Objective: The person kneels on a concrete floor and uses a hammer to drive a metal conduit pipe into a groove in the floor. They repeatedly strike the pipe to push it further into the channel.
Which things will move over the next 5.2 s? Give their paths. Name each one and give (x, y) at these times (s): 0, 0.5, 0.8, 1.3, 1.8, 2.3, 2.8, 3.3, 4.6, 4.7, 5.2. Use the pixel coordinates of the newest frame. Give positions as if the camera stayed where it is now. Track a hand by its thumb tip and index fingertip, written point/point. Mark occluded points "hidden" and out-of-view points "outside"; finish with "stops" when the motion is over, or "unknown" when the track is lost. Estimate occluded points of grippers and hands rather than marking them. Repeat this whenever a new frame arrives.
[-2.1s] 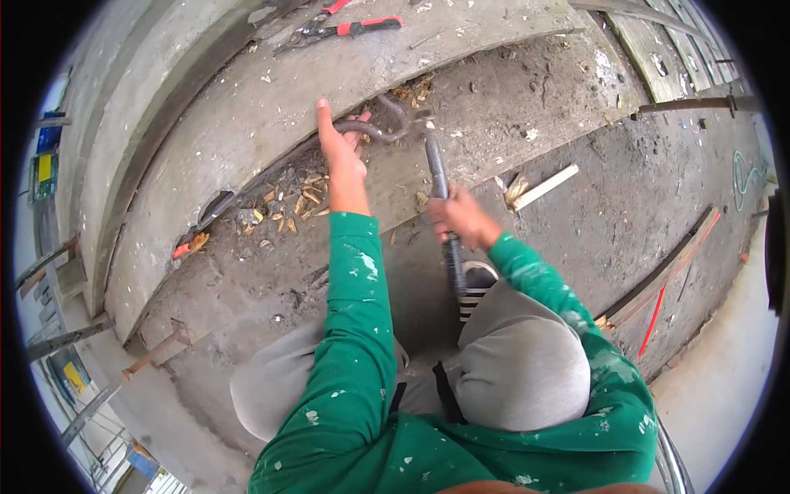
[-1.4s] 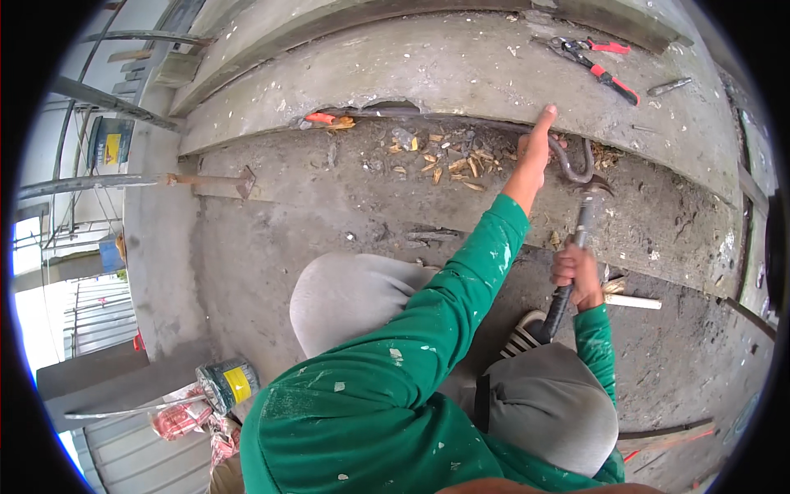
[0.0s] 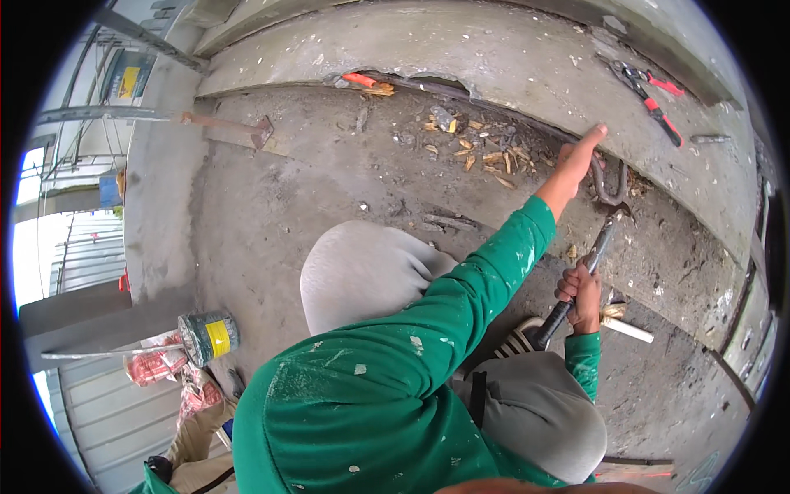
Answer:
claw hammer with dark handle: (585, 268) (679, 362) (613, 281) (605, 307) (682, 394) (638, 334) (584, 267) (681, 397) (666, 361) (683, 394) (610, 281)
left hand: (598, 128)/(596, 150) (594, 129)/(580, 138) (592, 127)/(576, 137) (598, 130)/(580, 137) (592, 129)/(579, 143) (587, 128)/(578, 147) (592, 128)/(585, 149) (593, 133)/(588, 144) (592, 128)/(580, 138) (592, 129)/(580, 139) (580, 124)/(575, 133)
right hand: (584, 273)/(585, 273) (681, 344)/(675, 347) (601, 285)/(602, 288) (622, 291)/(619, 290) (688, 379)/(685, 382) (626, 336)/(625, 337) (608, 277)/(604, 279) (687, 384)/(684, 378) (654, 355)/(656, 355) (683, 382)/(681, 385) (596, 285)/(604, 281)

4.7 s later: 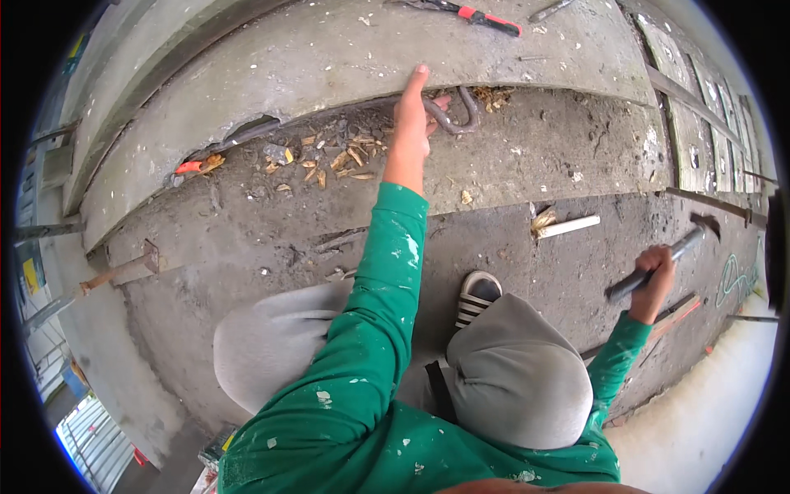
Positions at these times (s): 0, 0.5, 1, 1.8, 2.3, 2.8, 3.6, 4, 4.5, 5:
claw hammer with dark handle: (663, 259) (523, 201) (545, 156) stops
hooked steel crowbar: (336, 111) (344, 105) (315, 110) (322, 127) (322, 113) (330, 112) (327, 118) (316, 122) (298, 159) (285, 129)
left hand: (422, 70)/(422, 85) (408, 73)/(414, 82) (393, 78)/(399, 78) (429, 129)/(429, 130) (419, 102)/(422, 104) (432, 120)/(420, 103) (431, 123)/(425, 103) (395, 120)/(388, 103) (389, 172)/(377, 163) (358, 120)/(352, 103)
right hand: (656, 246)/(656, 250) (512, 210)/(519, 201) (473, 96)/(463, 91) (493, 139)/(478, 141) (483, 101)/(474, 106) (480, 104)/(470, 107) (472, 101)/(465, 107) (456, 104)/(448, 109) (464, 172)/(453, 181) (419, 101)/(416, 107)

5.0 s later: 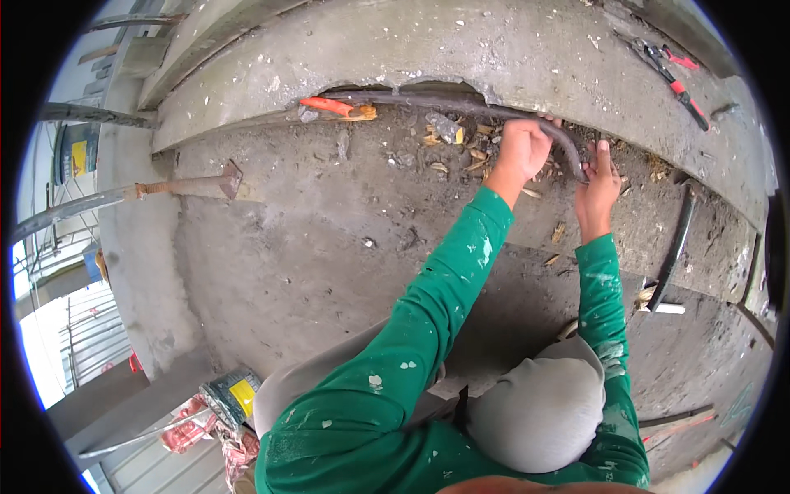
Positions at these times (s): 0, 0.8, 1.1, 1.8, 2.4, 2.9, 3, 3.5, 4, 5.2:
hooked steel crowbar: (457, 106) (457, 115) (463, 120) (428, 175) (413, 105) (396, 99) (390, 101) (377, 129) (398, 116) (374, 159)
left hand: (543, 134)/(542, 114) (537, 164)/(542, 139) (554, 152)/(553, 132) (516, 235)/(507, 227) (491, 127)/(494, 108) (455, 97)/(454, 105) (453, 99)/(450, 108) (449, 147)/(445, 151) (456, 126)/(461, 121) (448, 177)/(431, 183)
right hand: (604, 143)/(594, 146) (608, 161)/(593, 173) (615, 161)/(603, 168) (585, 273)/(568, 284) (551, 123)/(542, 130) (529, 114)/(523, 122) (532, 120)/(523, 126) (524, 187)/(510, 189) (532, 153)/(525, 157) (510, 240)/(497, 248)

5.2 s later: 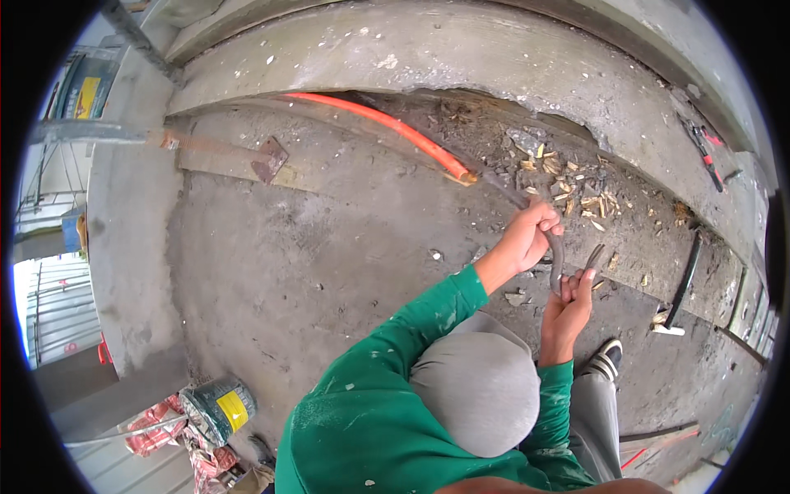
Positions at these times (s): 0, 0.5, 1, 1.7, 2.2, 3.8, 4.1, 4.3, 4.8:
hooked steel crowbar: (481, 173) (505, 144) (470, 180) (504, 148) (522, 140) (522, 136) (519, 128) (528, 131) (538, 133)
left hand: (555, 206)/(539, 208) (568, 161)/(553, 166) (544, 222)/(526, 228) (571, 171)/(556, 178) (567, 150)/(568, 147) (563, 141)/(557, 154) (548, 136)/(556, 138) (545, 134)/(551, 138) (558, 133)/(566, 137)
right hand: (596, 266)/(584, 273) (620, 192)/(608, 193) (600, 271)/(579, 281) (630, 206)/(614, 214) (628, 191)/(632, 199) (634, 192)/(635, 205) (633, 177)/(630, 180) (630, 176)/(627, 179) (620, 177)/(623, 178)

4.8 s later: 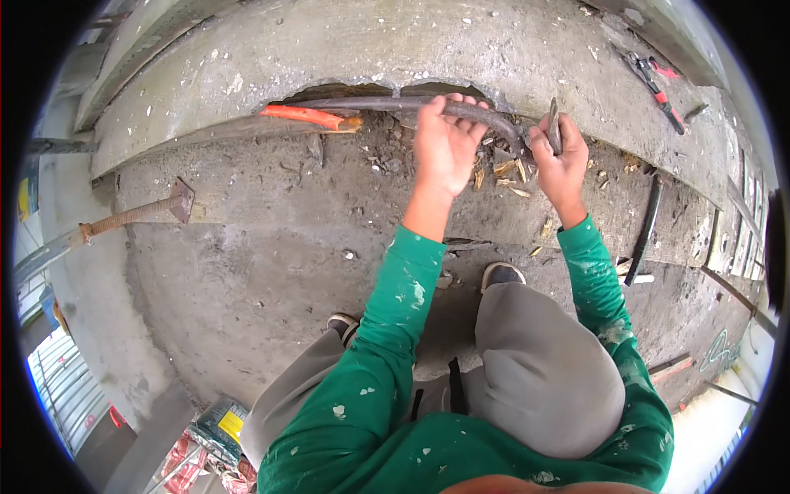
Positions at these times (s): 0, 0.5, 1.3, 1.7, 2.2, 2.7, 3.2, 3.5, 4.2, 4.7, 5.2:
hooked steel crowbar: (413, 104) (413, 107) (416, 81) (467, 91) (490, 119) (522, 149) (466, 183) (413, 225) (101, 283) (108, 143) (77, 207)
left hand: (439, 98)/(451, 99) (463, 106)/(470, 114) (455, 65)/(467, 78) (551, 81)/(573, 100) (529, 119)/(544, 132) (611, 196)/(617, 195) (550, 213)/(541, 204) (419, 219)/(427, 241) (101, 246)/(118, 249) (121, 121)/(138, 123) (46, 199)/(57, 216)
right hand: (535, 132)/(540, 133) (537, 138)/(537, 141) (569, 84)/(568, 96) (659, 118)/(652, 123) (672, 198)/(656, 194) (701, 256)/(685, 249) (647, 241)/(630, 237) (629, 184)/(605, 186) (294, 342)/(298, 309) (314, 367)/(313, 337) (284, 342)/(292, 310)

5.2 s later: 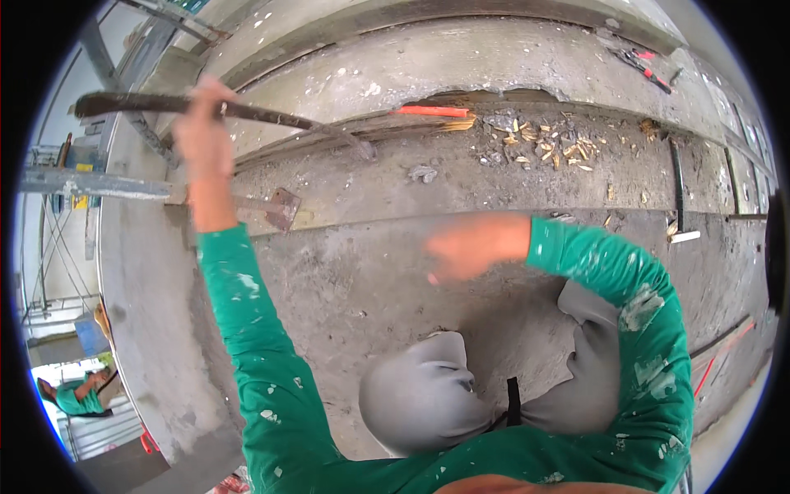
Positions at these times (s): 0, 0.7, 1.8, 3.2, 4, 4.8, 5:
hooked steel crowbar: (235, 110) (196, 154) (205, 85) (276, 20) hidden (352, 3) outside
left hand: (203, 85)/(203, 110) (136, 121)/(133, 159) (169, 38)/(164, 72) outside outside/(383, 9) outside outside
right hand: (431, 283)/(434, 257) (181, 167)/(180, 154) (209, 108)/(223, 92) (263, 50)/(276, 40) (311, 67)/(328, 58) (329, 80)/(347, 74) (338, 57)/(353, 55)

